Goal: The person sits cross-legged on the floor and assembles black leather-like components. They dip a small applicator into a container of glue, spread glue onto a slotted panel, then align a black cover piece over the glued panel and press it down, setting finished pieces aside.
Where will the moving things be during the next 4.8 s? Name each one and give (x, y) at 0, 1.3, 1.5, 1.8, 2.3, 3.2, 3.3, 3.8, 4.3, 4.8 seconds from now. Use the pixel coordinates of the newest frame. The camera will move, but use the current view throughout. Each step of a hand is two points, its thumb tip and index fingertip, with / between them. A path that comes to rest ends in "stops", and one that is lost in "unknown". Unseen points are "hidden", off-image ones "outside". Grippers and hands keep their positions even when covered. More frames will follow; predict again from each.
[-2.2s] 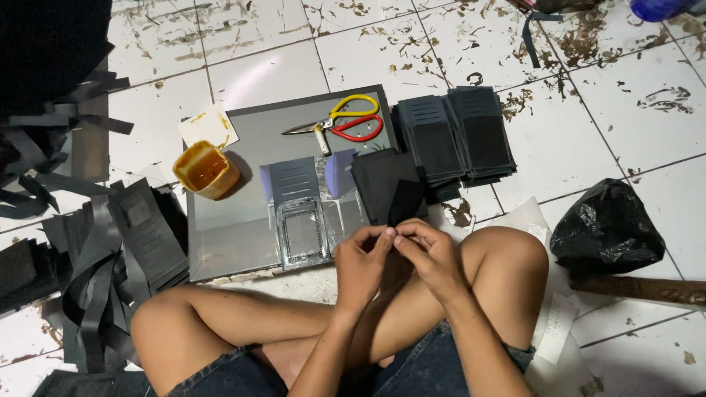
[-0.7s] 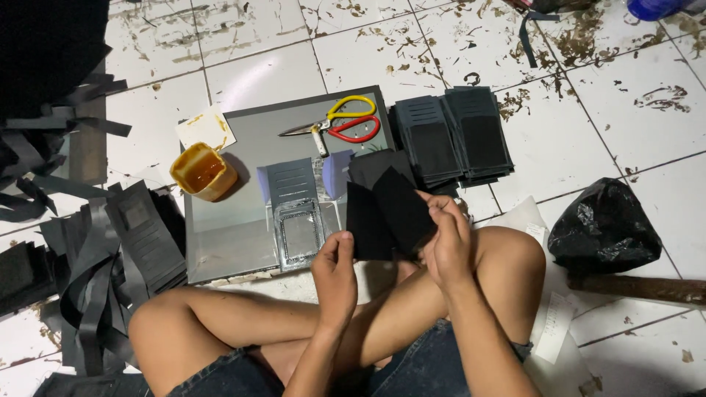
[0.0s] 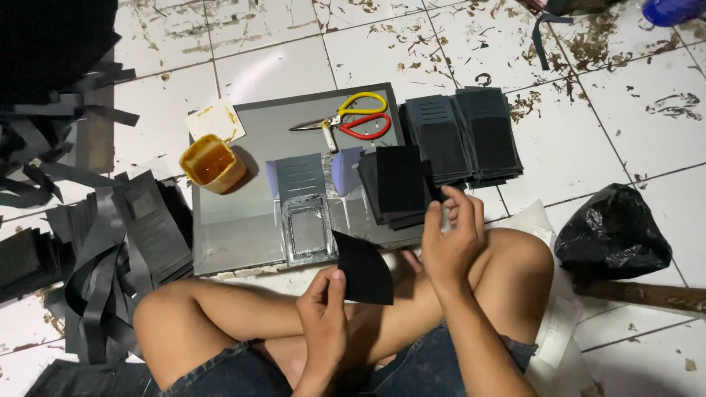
black rectangular cover piece: (364, 270) (318, 218) (321, 218) (322, 219) (322, 220) (320, 219) (315, 213) (311, 217) (315, 216) (305, 213)
slotted wallet panel with window: (304, 204) (304, 204) (304, 204) (304, 204) (304, 204) (304, 204) (304, 204) (304, 204) (315, 186) (303, 176)
left hand: (340, 277)/(347, 273) (297, 220)/(294, 227) (301, 219)/(296, 227) (302, 221)/(296, 228) (304, 225)/(295, 230) (298, 218)/(300, 207) (296, 216)/(299, 207) (289, 217)/(300, 202) (286, 215)/(300, 207) (287, 203)/(289, 193)
right hand: (437, 208)/(444, 190) (343, 221)/(341, 226) (345, 221)/(346, 227) (346, 221)/(348, 229) (345, 220)/(350, 229) (352, 219)/(358, 215) (352, 215)/(353, 210) (318, 227)/(310, 199) (324, 265)/(304, 237) (300, 238)/(291, 206)

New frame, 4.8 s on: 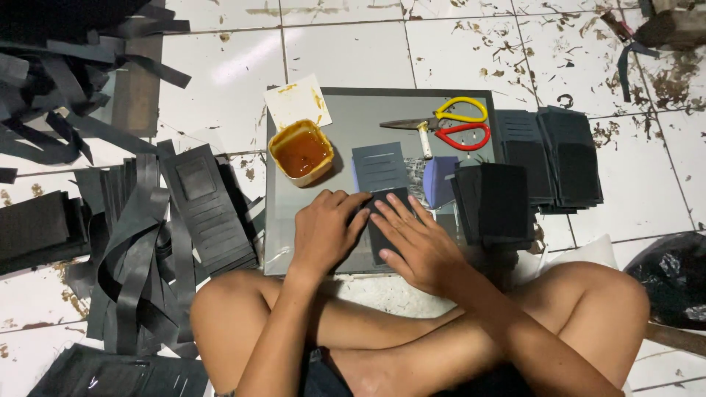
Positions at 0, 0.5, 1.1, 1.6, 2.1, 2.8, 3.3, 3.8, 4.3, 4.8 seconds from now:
black rectangular cover piece: (386, 226) (390, 225) (390, 221) (380, 221) (386, 220) (391, 215) stops
left hand: (364, 211)/(364, 199) (361, 207)/(365, 202) (356, 207)/(361, 202) (365, 212)/(366, 196) (367, 213)/(366, 197) (368, 213)/(368, 195) (366, 208)/(364, 187) (367, 209)/(366, 192) (364, 208)/(366, 193) (374, 231)/(365, 187)
right hand: (380, 253)/(372, 217) (398, 224)/(404, 204) (386, 297)/(369, 261) (372, 234)/(374, 195) (391, 227)/(398, 188) (365, 284)/(368, 239) (389, 290)/(408, 252) (376, 223)/(390, 188) (368, 268)/(376, 223) (369, 282)/(370, 248)

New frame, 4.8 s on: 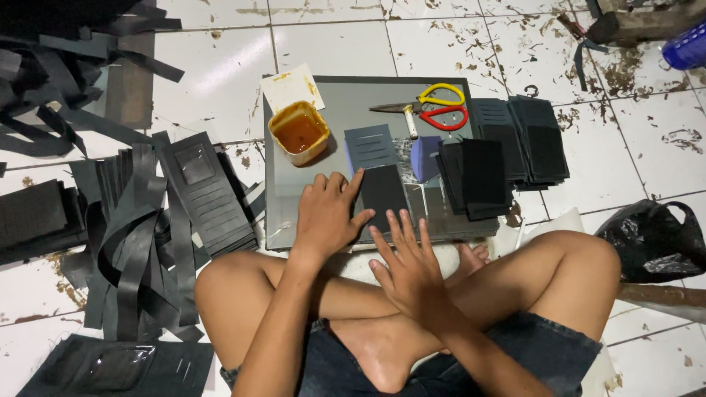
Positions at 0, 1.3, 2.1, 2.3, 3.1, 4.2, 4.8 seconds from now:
black rectangular cover piece: (384, 198) (384, 198) (384, 198) (384, 198) (384, 198) (384, 198) (409, 212)
slotted wallet panel with window: (374, 162) (374, 162) (374, 162) (374, 162) (374, 162) (374, 162) (394, 189)
left hand: (372, 213)/(361, 173) (371, 207)/(361, 175) (361, 197)/(363, 167) (357, 192)/(357, 164) (363, 195)/(364, 178) (362, 191)/(364, 171) (355, 191)/(365, 183)
right hand: (371, 261)/(370, 228) (382, 207)/(386, 174) (426, 256)/(430, 240) (425, 246)/(428, 243) (412, 247)/(407, 239) (409, 246)/(423, 220) (428, 240)/(429, 232)

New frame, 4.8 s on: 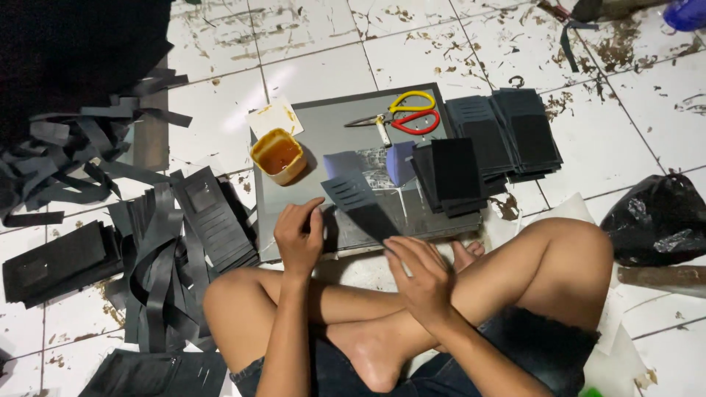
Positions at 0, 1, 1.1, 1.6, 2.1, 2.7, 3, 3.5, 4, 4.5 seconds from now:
black rectangular cover piece: (376, 224) hidden hidden hidden (474, 138) (466, 144) (470, 144) (479, 144) stops
slotted wallet panel with window: (360, 203) (404, 284) (410, 286) (585, 174) (469, 123) (463, 124) (466, 123) (472, 121) stops
slotted wallet panel with window: (215, 218) (215, 218) (215, 218) (215, 218) (215, 218) (215, 218) (215, 218) (215, 218) (215, 218) (191, 213)
left hand: (317, 209)/(325, 200) (389, 293)/(396, 285) (393, 299)/(401, 287) (352, 224)/(353, 210) (348, 206)/(338, 189) (350, 204)/(340, 187) (348, 206)/(338, 188) (347, 211)/(344, 206) (253, 237)/(255, 262) (232, 229)/(190, 234)
right hand: (387, 250)/(383, 242) (429, 303)/(418, 287) (438, 308)/(428, 294) (599, 205)/(613, 174) (465, 154)/(480, 136) (459, 166)/(483, 137) (464, 162)/(486, 139) (539, 188)/(521, 217) (380, 262)/(386, 271) (336, 303)/(333, 280)

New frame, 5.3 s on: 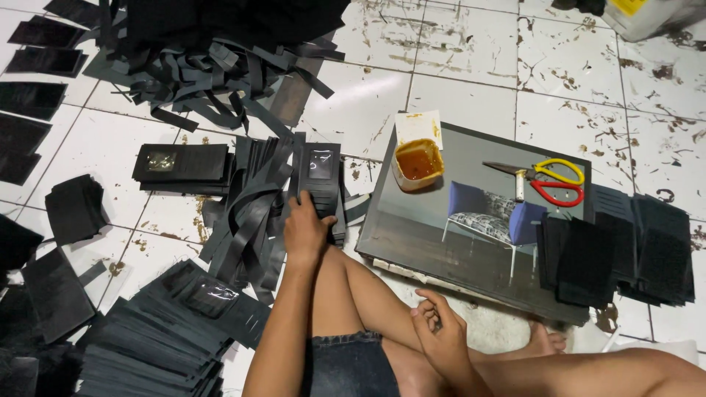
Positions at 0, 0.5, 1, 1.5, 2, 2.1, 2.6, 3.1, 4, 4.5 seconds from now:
slotted wallet panel with window: (320, 185) (325, 189) (440, 316) (493, 220) (490, 221) (489, 219) (468, 219) stops
small white glue applicator: (520, 186) (520, 186) (520, 186) (520, 186) (520, 186) (520, 186) (527, 177) (494, 216) (466, 213) (461, 214)
left hand: (331, 219)/(307, 202) (314, 215)/(302, 199) (432, 337)/(432, 301) (459, 248)/(464, 227) (466, 246)/(469, 217) (465, 245)/(470, 215) (457, 238)/(463, 212) (452, 234)/(456, 214) (438, 233)/(437, 209) (436, 229)/(434, 207)
right hand: (415, 315)/(417, 294) (419, 315)/(419, 296) (470, 325)/(470, 310) (504, 247)/(522, 225) (494, 261)/(501, 245) (492, 260)/(498, 243) (520, 186)/(536, 169) (509, 218)/(503, 211) (477, 221)/(477, 212) (464, 227)/(465, 218)

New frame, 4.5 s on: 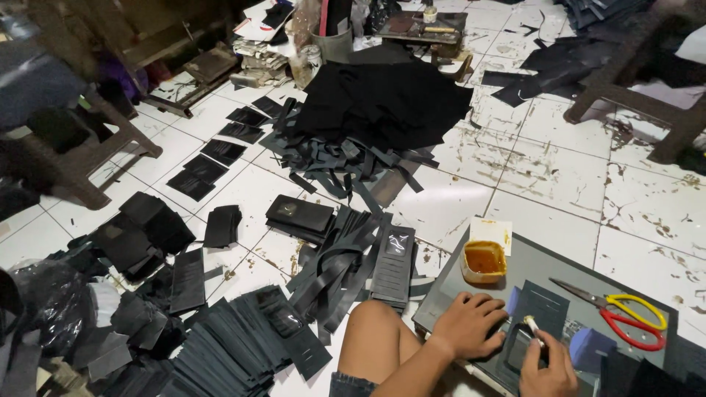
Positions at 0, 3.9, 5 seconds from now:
small white glue applicator: (534, 330) hidden outside
left hand: (502, 333)/(504, 311) (74, 103)/(71, 101) outside
right hand: (535, 346)/(538, 336) (152, 10)/(162, 18) outside

